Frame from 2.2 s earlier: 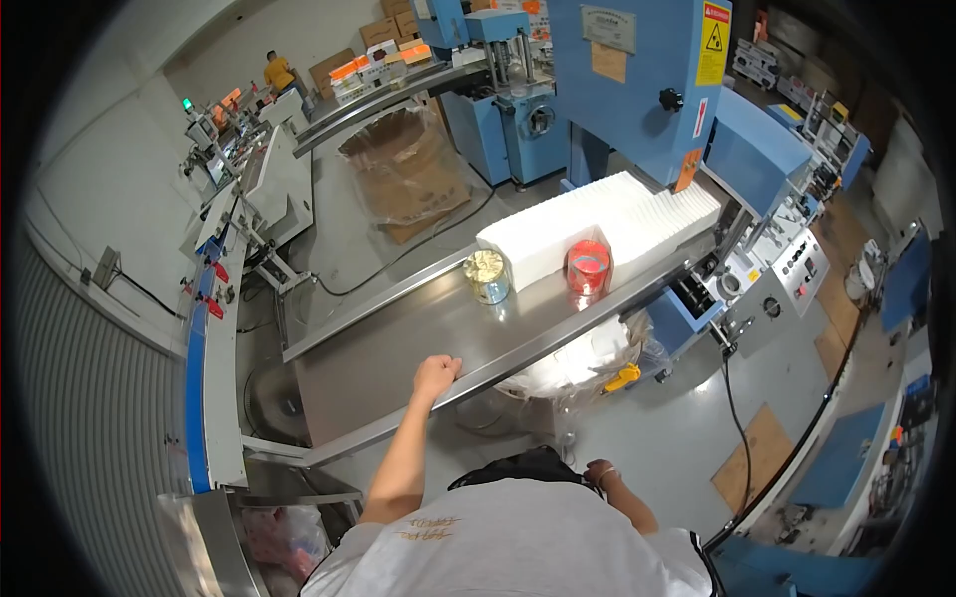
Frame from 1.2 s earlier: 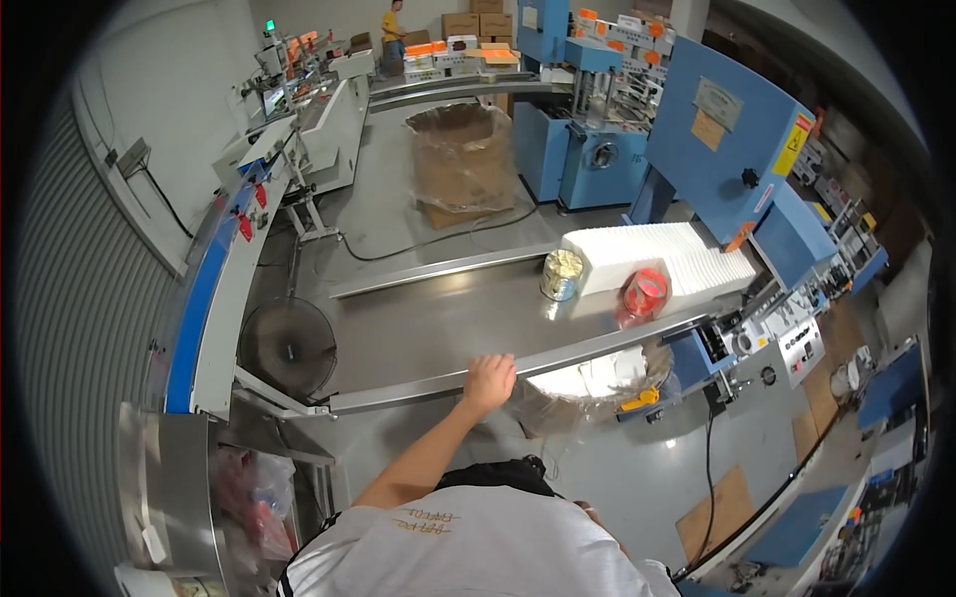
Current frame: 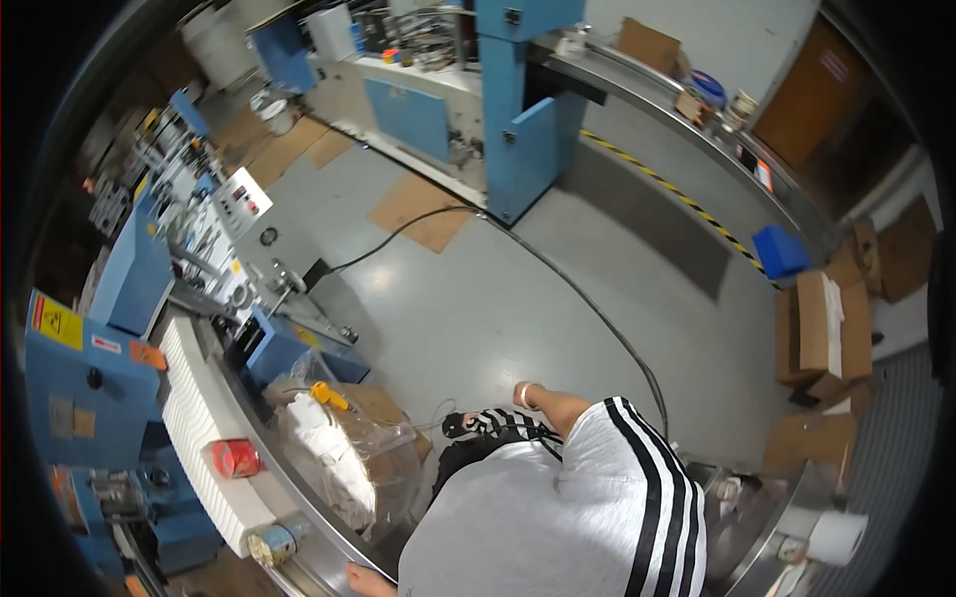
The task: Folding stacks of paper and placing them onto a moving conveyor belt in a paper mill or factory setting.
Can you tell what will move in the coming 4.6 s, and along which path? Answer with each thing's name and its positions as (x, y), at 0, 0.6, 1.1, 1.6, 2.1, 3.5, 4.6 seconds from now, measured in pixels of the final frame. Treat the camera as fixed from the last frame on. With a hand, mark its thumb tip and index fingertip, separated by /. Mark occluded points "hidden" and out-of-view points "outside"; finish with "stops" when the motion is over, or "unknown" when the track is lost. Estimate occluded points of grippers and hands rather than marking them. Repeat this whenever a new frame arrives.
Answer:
left hand: (341, 563)/(347, 563) (333, 555)/(340, 557) (336, 553)/(342, 555) (351, 540)/(356, 539) (345, 536)/(350, 533) (353, 536)/(364, 539) (366, 559)/(374, 559)
right hand: (524, 405)/(523, 404) (512, 406)/(511, 405) (518, 408)/(521, 405) (450, 389)/(449, 384) (446, 407)/(447, 403) (469, 430)/(468, 430) (275, 543)/(267, 549)

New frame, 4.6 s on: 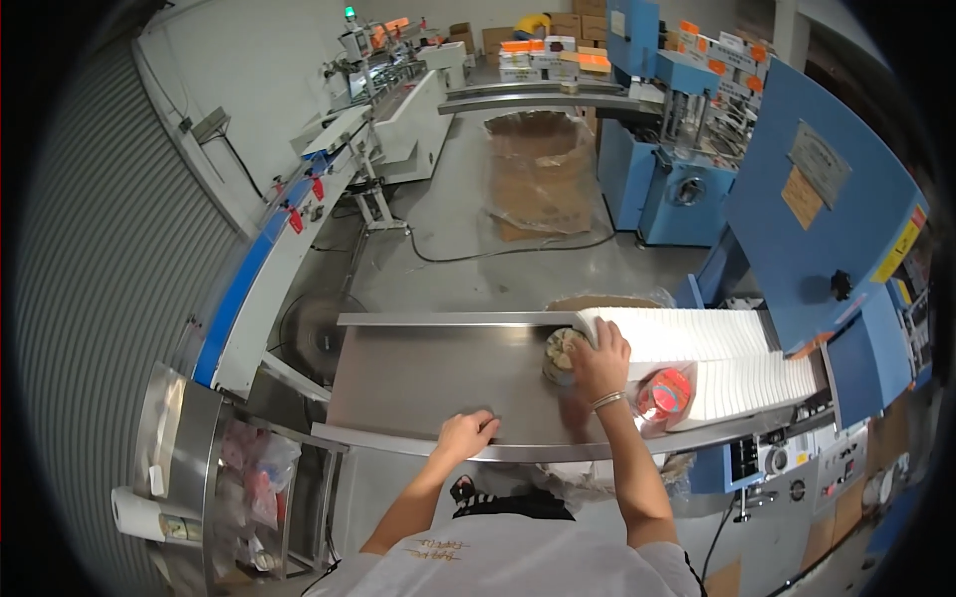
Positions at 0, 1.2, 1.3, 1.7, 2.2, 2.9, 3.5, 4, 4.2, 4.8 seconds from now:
clear jar with pale yellow contents: (562, 355) (561, 413) (552, 418) stops
long row of folded white napkins: (665, 333) (675, 337) (664, 334) (662, 337) (659, 344) (657, 343) (656, 343) (622, 346) (566, 343) (537, 351)
left hand: (495, 420)/(490, 421) (557, 430)/(558, 384) (560, 412)/(553, 385) (587, 318)/(575, 326) (601, 327)/(583, 325) (600, 328)/(584, 325) (604, 329)/(579, 328) (580, 334)/(553, 328) (508, 331)/(500, 325) (473, 338)/(470, 324)
right hand: (575, 354)/(577, 339) (589, 361)/(588, 339) (586, 355)/(585, 334) (620, 370)/(627, 345) (749, 321)/(751, 321) (750, 317)/(750, 319) (741, 322)/(743, 325) (695, 313)/(709, 325) (641, 314)/(658, 328) (590, 365)/(628, 363)

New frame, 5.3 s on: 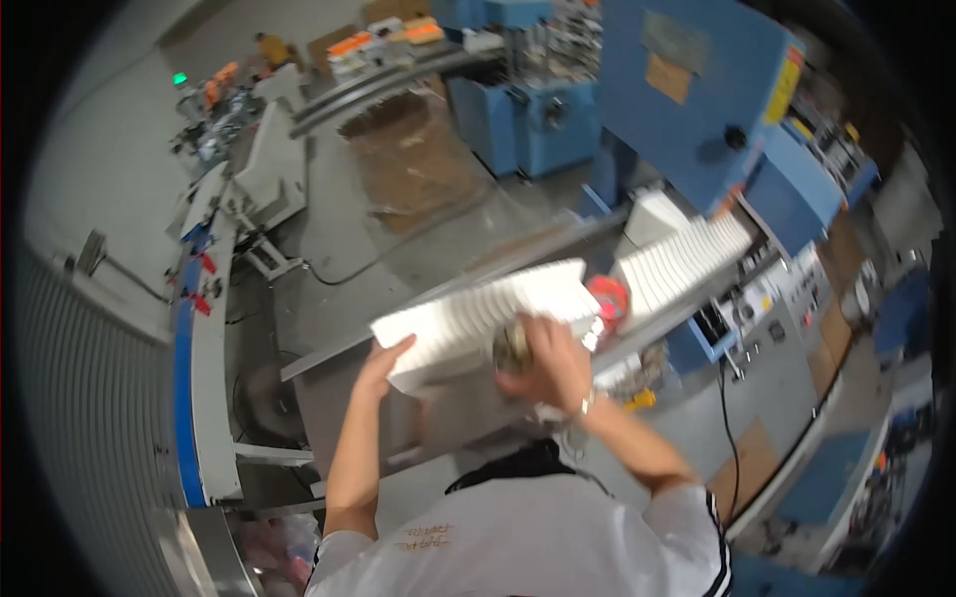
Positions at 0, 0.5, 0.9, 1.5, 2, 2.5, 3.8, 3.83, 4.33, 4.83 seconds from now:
clear jar with pale yellow contents: (515, 351) (621, 235) (620, 232) (620, 232) (620, 232) (620, 232) hidden hidden hidden hidden
long row of folded white napkins: (478, 318) (483, 326) (477, 328) (403, 385) (410, 387) (333, 411) outside outside outside outside
small white napkin stack: hidden hidden hidden hidden hidden hidden hidden hidden (143, 545) (158, 531)
left hand: (414, 338)/(399, 328) (402, 346)/(384, 336) (406, 343)/(387, 333) (329, 404)/(328, 388) (354, 402)/(342, 387) (291, 448)/(282, 427) (215, 594)/outside (209, 575)/(202, 587) (213, 552)/(200, 549) (215, 553)/(205, 555)
right hand: (505, 369)/(526, 306) (606, 232)/(626, 212) (547, 285)/(574, 293) (496, 329)/(504, 335) (465, 380)/(475, 348) (383, 393)/(386, 357) (211, 544)/(215, 534) (209, 544)/(217, 536) (207, 536)/(200, 538) (209, 518)/(212, 517)

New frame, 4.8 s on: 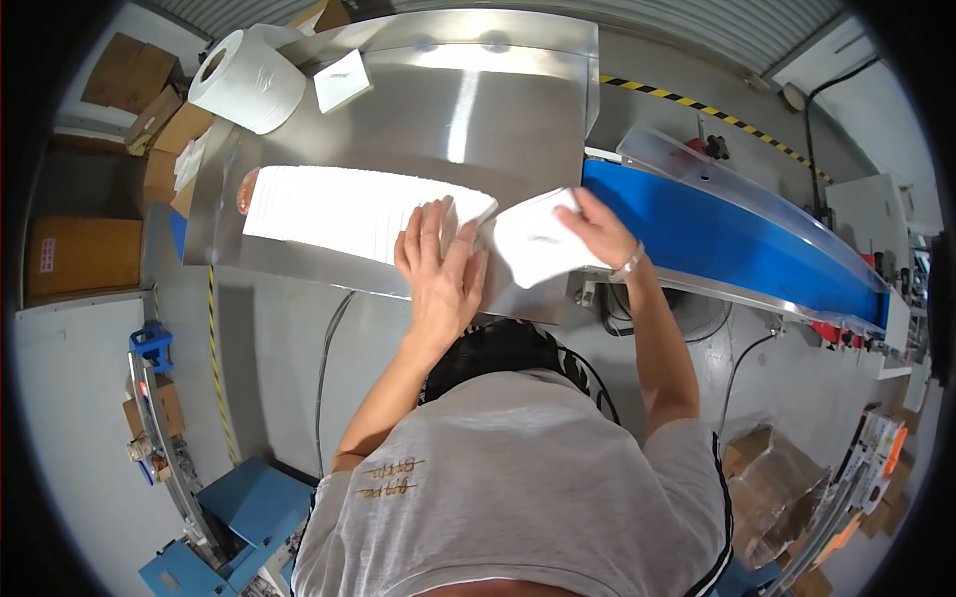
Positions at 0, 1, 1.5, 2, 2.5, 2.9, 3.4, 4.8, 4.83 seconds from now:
long row of folded white napkins: (366, 213) (359, 208) (359, 203) (356, 205) (352, 205) (345, 206) (344, 205) (330, 205) (330, 206)
small white napkin stack: (541, 237) (838, 291) (838, 291) (838, 291) (838, 291) hidden hidden hidden hidden
small white napkin stack: hidden (634, 210) (845, 300) (845, 300) (845, 300) (845, 300) (845, 300) hidden hidden
small white napkin stack: hidden hidden (442, 225) (668, 217) (804, 276) (804, 276) (804, 276) hidden hidden
small white napkin stack: hidden hidden hidden (470, 210) (589, 211) (861, 298) stops
small white napkin stack: hidden hidden hidden hidden hidden (462, 214) (642, 210) (827, 278) (827, 278)
small white napkin stack: hidden hidden hidden hidden hidden hidden hidden (480, 221) (506, 221)
left hand: (476, 258)/(475, 225) (455, 248)/(453, 215) (459, 254)/(463, 228) (444, 249)/(452, 223) (430, 246)/(425, 218) (431, 252)/(442, 226) (422, 245)/(423, 219) (406, 242)/(398, 213) (403, 242)/(394, 213)
right hand: (559, 212)/(560, 210) (655, 200)/(667, 199) (505, 236)/(498, 200) (643, 199)/(664, 183) (614, 193)/(613, 203) (534, 219)/(535, 181) (655, 200)/(675, 202) (523, 207)/(528, 203) (542, 199)/(550, 202)

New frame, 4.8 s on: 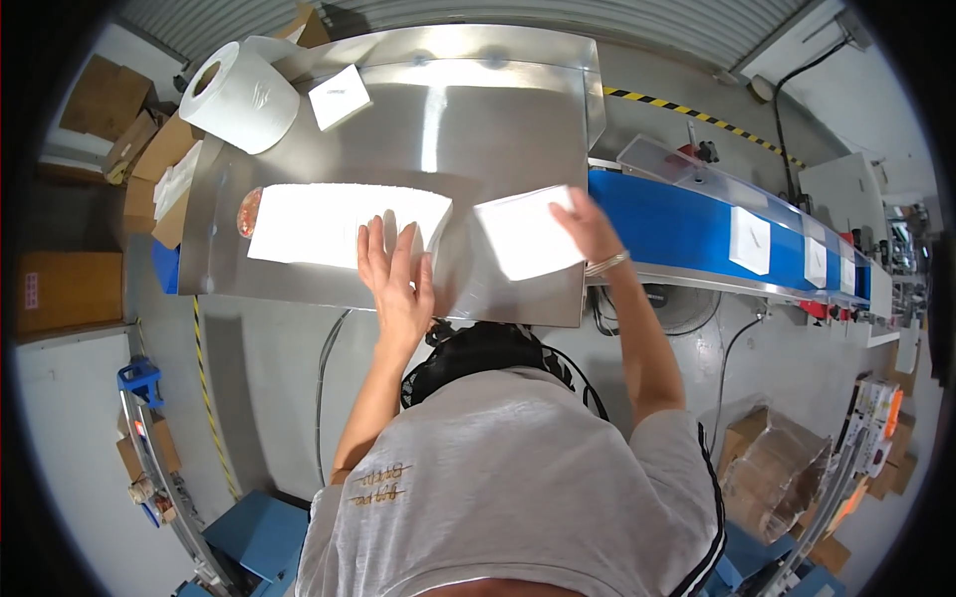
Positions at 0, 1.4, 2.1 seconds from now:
small white napkin stack: (532, 233) (790, 255) (790, 255)
left hand: (424, 259)/(414, 230) (407, 261)/(415, 235) (398, 253)/(399, 225)
right hand: (549, 210)/(556, 212) (467, 232)/(463, 194) (611, 196)/(629, 173)

